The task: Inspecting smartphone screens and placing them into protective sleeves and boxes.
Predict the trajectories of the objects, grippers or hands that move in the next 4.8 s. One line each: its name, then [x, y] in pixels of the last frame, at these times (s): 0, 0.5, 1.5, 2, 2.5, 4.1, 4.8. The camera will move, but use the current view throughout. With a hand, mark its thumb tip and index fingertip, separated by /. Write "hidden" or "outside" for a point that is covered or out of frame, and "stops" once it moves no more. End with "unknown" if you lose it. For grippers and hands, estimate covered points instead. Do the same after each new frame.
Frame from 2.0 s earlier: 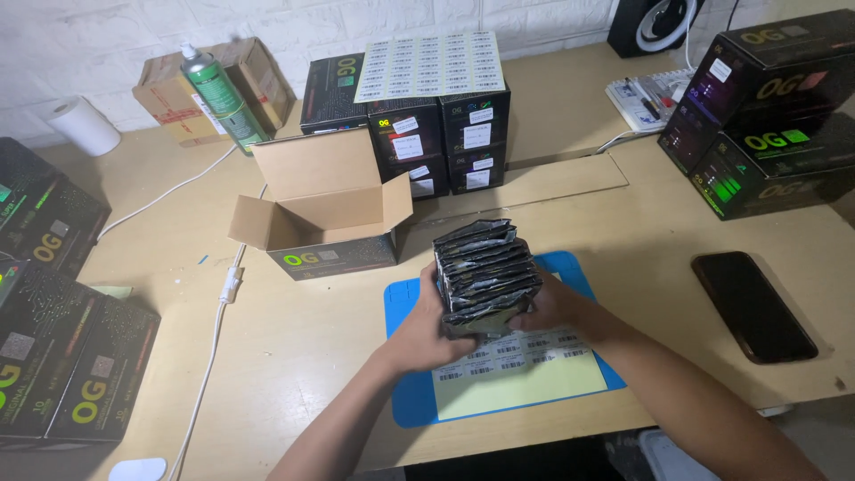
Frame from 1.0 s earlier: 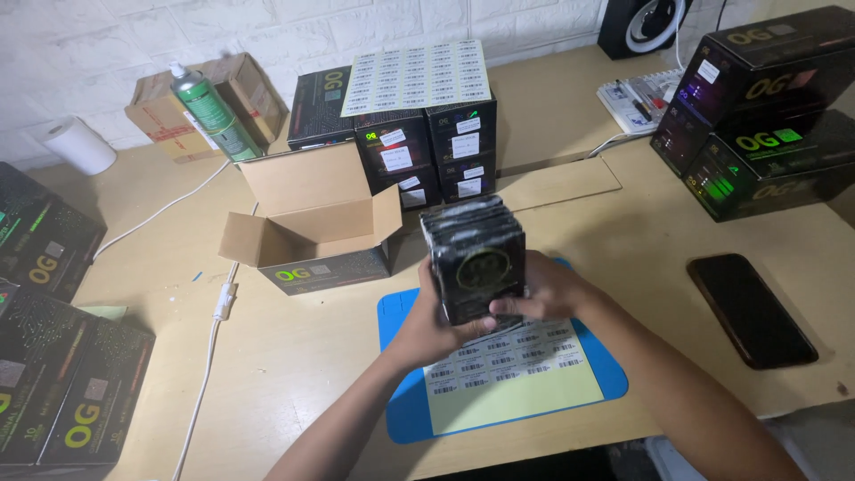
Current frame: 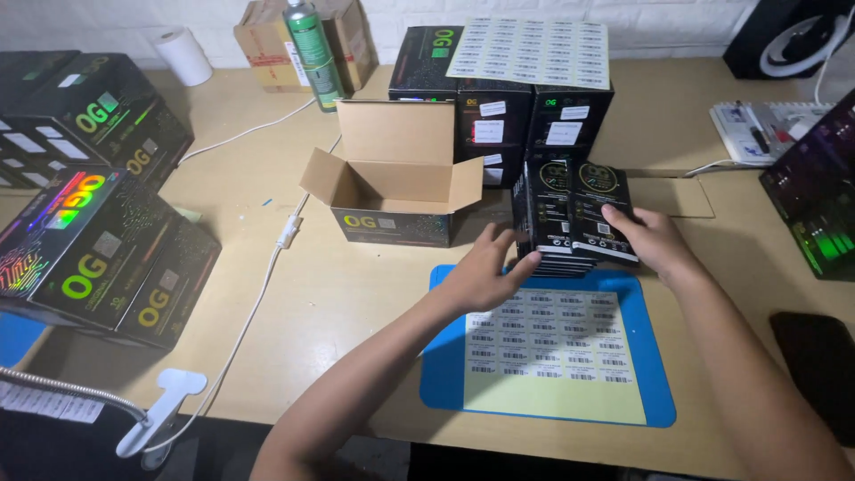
black protective screen sleeve: [603, 212] [636, 223] [530, 286] [529, 294] [521, 316] [512, 312] [512, 312]
smartphone screen with printed film: hidden hidden hidden [574, 275] [642, 260] [589, 275] [564, 256]
left hand: [538, 254]/[525, 240] [483, 299]/[492, 274] [531, 321]/[540, 259] [525, 328]/[544, 264] [521, 360]/[540, 285] outside [518, 282]/[529, 278]
right hand: [591, 212]/[601, 224] [629, 228]/[634, 215] [593, 328]/[573, 288] [590, 293]/[584, 297] [707, 222]/[689, 218] [650, 239]/[640, 240] [624, 241]/[619, 250]

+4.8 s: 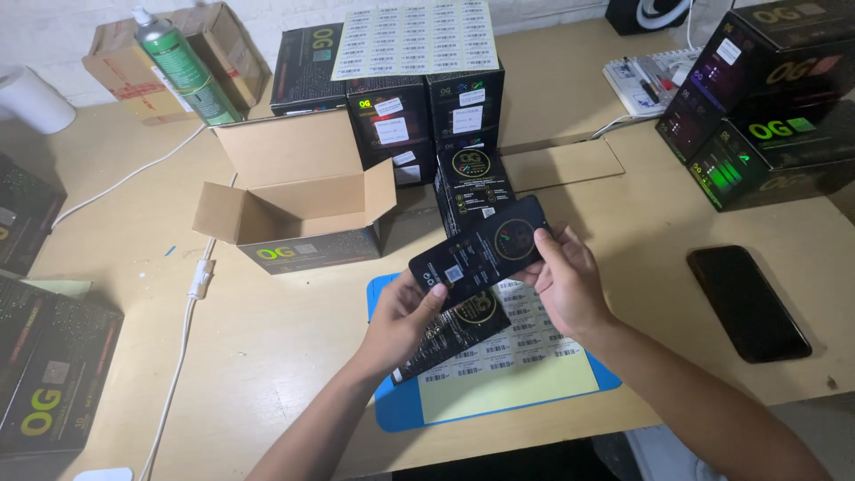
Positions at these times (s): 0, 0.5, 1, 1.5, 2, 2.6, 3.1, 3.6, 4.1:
smartphone screen with printed film: [481, 251] [456, 247] [466, 257] [433, 245] [432, 248] [422, 257] [419, 266] [445, 273] [462, 303]
left hand: [442, 288]/[453, 280] [413, 267]/[425, 248] [432, 302]/[435, 290] [395, 292]/[399, 273] [391, 308]/[395, 288] [381, 303]/[385, 284] [377, 309]/[385, 282] [407, 296]/[416, 292] [409, 297]/[426, 303]
right hand: [533, 225]/[531, 234] [519, 243]/[528, 249] [506, 260]/[516, 268] [498, 331]/[506, 332] [514, 274]/[526, 275] [509, 303]/[512, 298] [502, 321]/[506, 316] [507, 276]/[518, 281] [529, 250]/[531, 263]

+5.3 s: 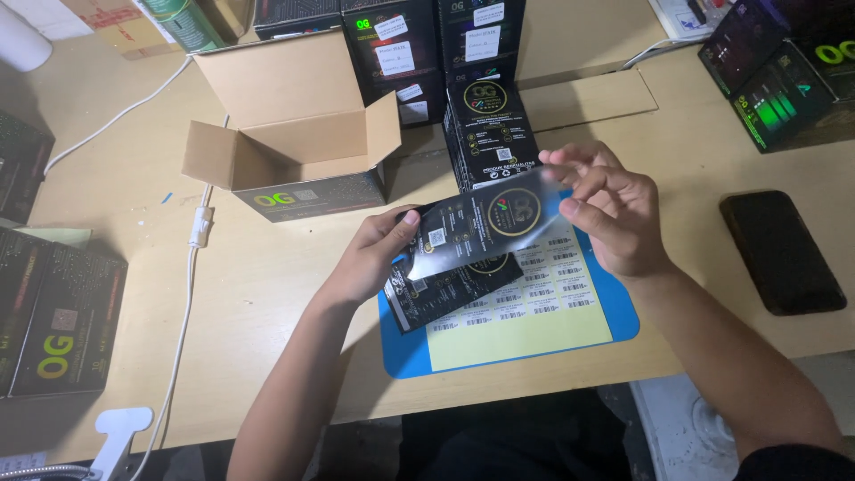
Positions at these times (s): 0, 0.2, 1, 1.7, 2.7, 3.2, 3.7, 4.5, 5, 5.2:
smartphone screen with printed film: [478, 223] [480, 208] [482, 200] [480, 201] [507, 202] [558, 177] [553, 185] [556, 189] stops
left hand: [417, 218]/[439, 235] [414, 201]/[442, 220] [423, 213]/[457, 200] [421, 220]/[445, 199] [435, 240]/[466, 215] [406, 230]/[356, 156] [399, 230]/[429, 200] [396, 265]/[371, 170] [373, 244]/[373, 173] [306, 236]/[412, 238]
right hand: [563, 204]/[577, 216] [558, 193]/[571, 205] [463, 283]/[443, 246] [502, 237]/[480, 206] [552, 194]/[538, 169] [605, 154]/[596, 142] [597, 164]/[592, 156] [593, 164]/[582, 135] [589, 166]/[578, 139] [588, 164]/[583, 148]

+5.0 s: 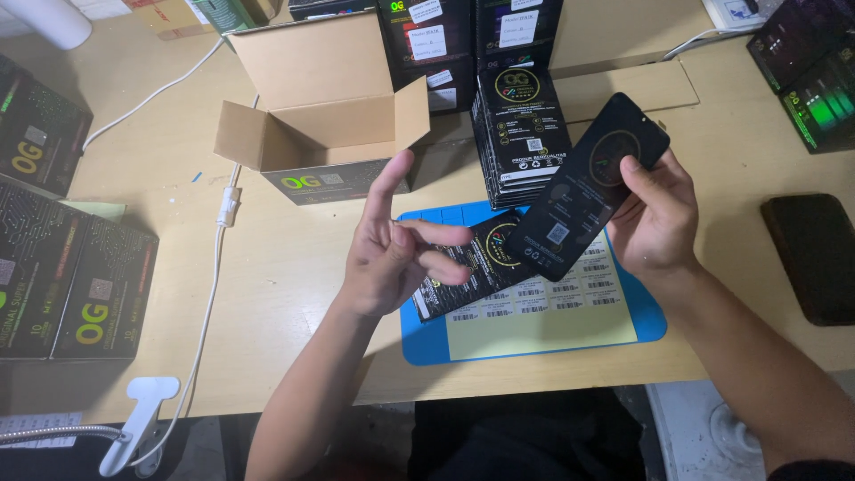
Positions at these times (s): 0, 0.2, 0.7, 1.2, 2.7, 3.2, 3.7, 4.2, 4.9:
smartphone screen with printed film: [586, 187] [590, 189] [546, 228] [526, 249] [502, 222] [491, 218] [507, 229] [522, 243] [528, 255]
left hand: [402, 233]/[404, 160] [336, 221]/[441, 228] [517, 274]/[498, 206] [491, 250]/[503, 272] [503, 241]/[510, 249] [490, 238]/[498, 249] [508, 249]/[511, 262] [515, 260]/[523, 267] [527, 271]/[533, 275]
right hand: [629, 161]/[617, 133] [627, 160]/[623, 142] [572, 207]/[563, 197] [552, 219]/[533, 210] [532, 239]/[517, 245] [512, 244]/[498, 241] [524, 242]/[511, 229] [557, 224]/[525, 205] [562, 231]/[544, 235]

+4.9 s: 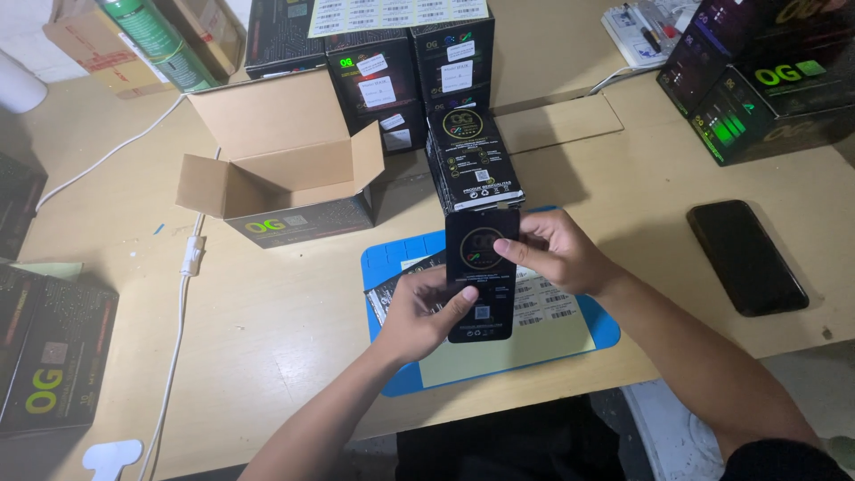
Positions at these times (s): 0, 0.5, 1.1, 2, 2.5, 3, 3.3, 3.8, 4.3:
smartphone screen with printed film: [481, 274] [474, 300] [479, 241] [461, 234] [462, 234] [465, 234] [464, 235] [464, 237] [474, 246]
small barcode sticker: hidden hidden hidden [565, 312] [565, 312] [562, 314] [560, 316] [562, 332] [495, 255]
left hand: [480, 289]/[487, 293] [433, 257]/[451, 255] [460, 284]/[474, 248] [483, 294]/[457, 230] [486, 295]/[463, 241] [491, 295]/[467, 232] [490, 297]/[464, 233] [478, 291]/[458, 237] [488, 308]/[468, 237]
right hand: [509, 249]/[494, 254] [480, 277]/[467, 287] [490, 265]/[491, 218] [577, 320]/[584, 303] [576, 317]/[586, 305] [566, 322]/[572, 309] [562, 322]/[566, 299] [571, 339]/[574, 332] [502, 249]/[506, 245]

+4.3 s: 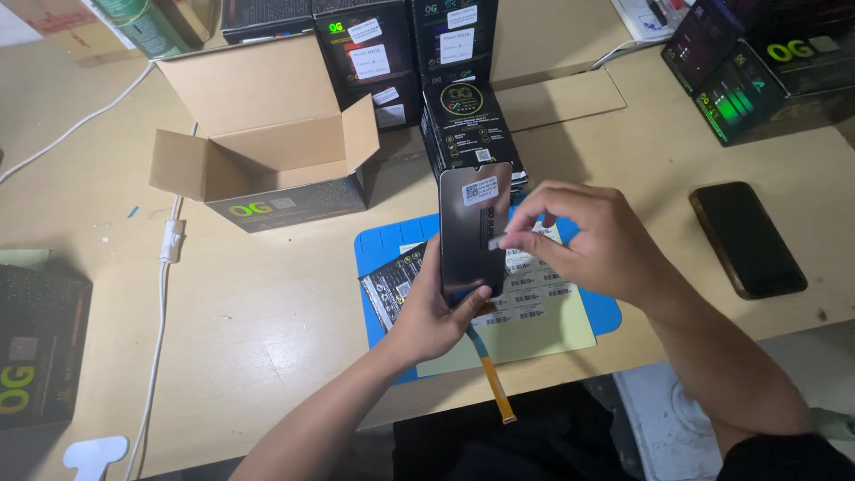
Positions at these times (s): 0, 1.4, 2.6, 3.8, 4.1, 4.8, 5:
black protective screen sleeve: [401, 285] [401, 285] [434, 245] [426, 244] [418, 245] [276, 168] [276, 172]
smartphone screen with printed film: [474, 232] [495, 255] [539, 149] [521, 176] hidden hidden hidden
small barcode sticker: [498, 243] [503, 241] [579, 135] [541, 175] hidden hidden hidden
left hand: [489, 298]/[468, 223] [499, 311]/[495, 252] [459, 270]/[434, 205] [468, 269]/[431, 190] [455, 271]/[414, 185] [256, 174]/[267, 162] [276, 172]/[288, 161]
right hand: [507, 237]/[510, 233] [469, 262]/[489, 222] [582, 142]/[615, 103] [542, 190]/[581, 143] [456, 268]/[445, 233] [537, 198]/[536, 162] [538, 195]/[530, 167]

